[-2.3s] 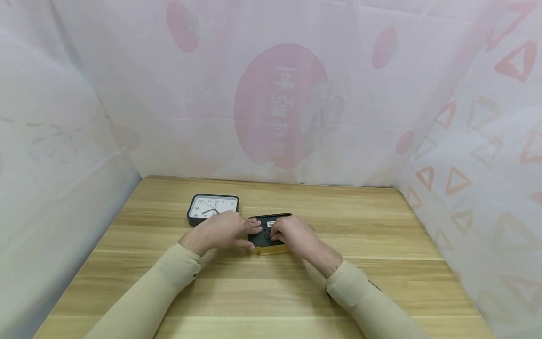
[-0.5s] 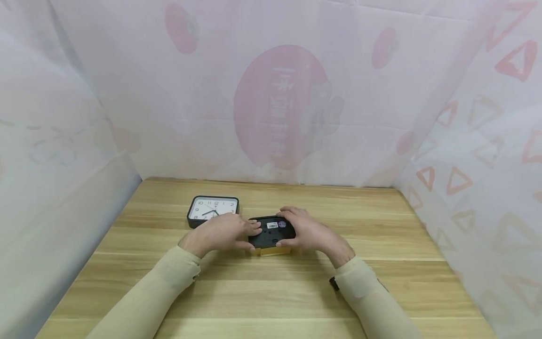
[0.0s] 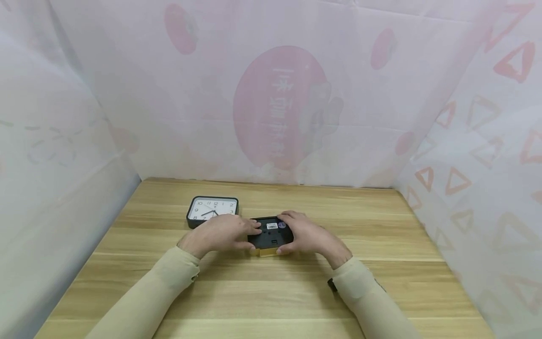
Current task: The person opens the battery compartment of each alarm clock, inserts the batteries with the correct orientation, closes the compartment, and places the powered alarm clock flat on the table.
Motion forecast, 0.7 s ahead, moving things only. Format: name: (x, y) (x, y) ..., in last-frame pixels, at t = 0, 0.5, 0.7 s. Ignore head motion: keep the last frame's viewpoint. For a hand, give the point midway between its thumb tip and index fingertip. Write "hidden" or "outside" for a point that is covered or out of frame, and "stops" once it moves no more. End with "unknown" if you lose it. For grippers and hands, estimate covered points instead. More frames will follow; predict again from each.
left hand: (251, 240) (252, 227) unknown

